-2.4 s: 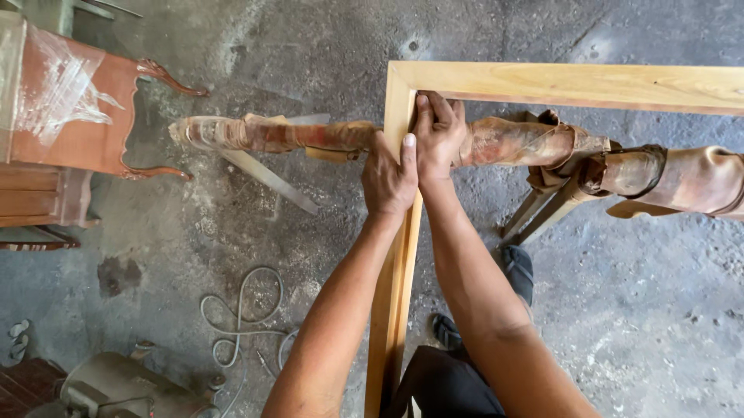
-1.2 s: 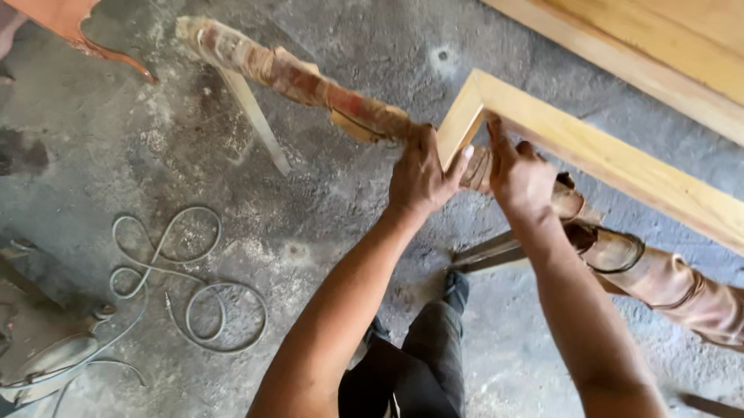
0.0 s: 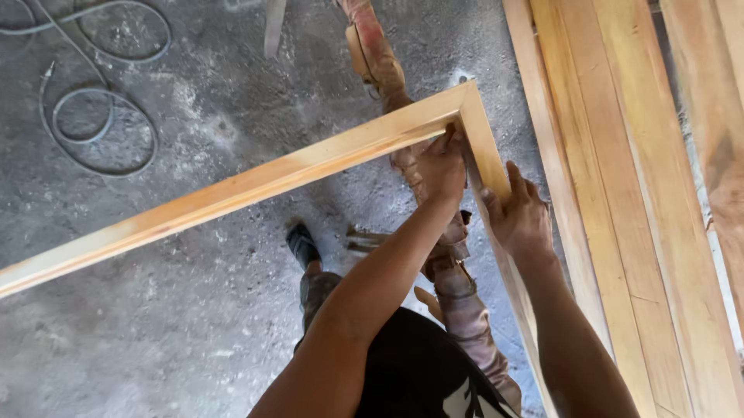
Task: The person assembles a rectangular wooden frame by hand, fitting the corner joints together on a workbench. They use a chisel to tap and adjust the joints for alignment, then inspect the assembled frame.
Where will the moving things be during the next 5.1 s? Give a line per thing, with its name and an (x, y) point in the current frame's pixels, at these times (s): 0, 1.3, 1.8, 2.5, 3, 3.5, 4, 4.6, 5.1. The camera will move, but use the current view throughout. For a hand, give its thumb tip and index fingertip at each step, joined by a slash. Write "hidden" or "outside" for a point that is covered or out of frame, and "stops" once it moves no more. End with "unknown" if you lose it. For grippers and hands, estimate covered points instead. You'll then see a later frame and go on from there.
left hand: (455, 120)/(446, 111) (457, 120)/(463, 131) (453, 152)/(452, 169) (457, 130)/(459, 133) (457, 123)/(461, 136) stops
right hand: (486, 183)/(513, 154) (488, 188)/(508, 181) (486, 188)/(508, 183) (491, 187)/(507, 177) stops

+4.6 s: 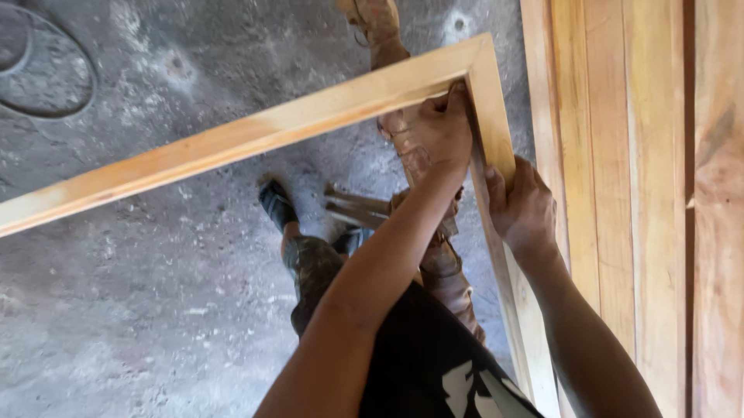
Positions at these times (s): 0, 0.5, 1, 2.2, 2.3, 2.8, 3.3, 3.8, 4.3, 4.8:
small folded piece of sandpaper: (457, 87) (454, 88) hidden (396, 170) (391, 160) (422, 127) (452, 83) (452, 86) stops
left hand: (456, 88)/(463, 109) (455, 83)/(462, 101) (453, 87)/(460, 106) (402, 169)/(394, 171) (385, 167)/(379, 169) (421, 67)/(415, 40) (443, 76)/(409, 59) (442, 84)/(407, 67) stops
right hand: (491, 171)/(508, 161) (489, 169)/(508, 158) (489, 167)/(509, 155) (397, 201)/(425, 174) (374, 196)/(396, 166) (413, 148)/(426, 124) (441, 100)/(452, 78) (442, 104)/(453, 88) (439, 113)/(453, 97) (441, 103)/(454, 82)

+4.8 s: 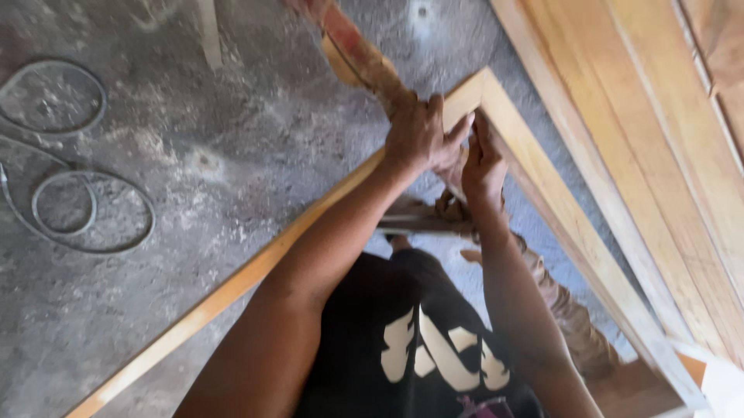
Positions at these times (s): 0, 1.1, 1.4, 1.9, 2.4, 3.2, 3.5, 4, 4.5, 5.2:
small folded piece of sandpaper: (478, 115) (478, 124) (478, 123) (478, 121) (478, 113) (469, 155) (501, 313) (481, 327) (431, 342) outside
left hand: (470, 118)/(436, 112) (470, 121)/(433, 115) (471, 112)/(436, 104) (469, 121)/(434, 114) (470, 111)/(435, 106) (464, 115)/(441, 108) (388, 171)/(383, 148) (364, 233)/(350, 200) (306, 415)/(289, 394) outside
right hand: (472, 128)/(477, 107) (472, 133)/(478, 112) (477, 123)/(479, 103) (475, 133)/(477, 115) (473, 122)/(479, 101) (469, 173)/(473, 149) (492, 325)/(503, 309) (474, 345)/(481, 326) (433, 354)/(429, 336) outside

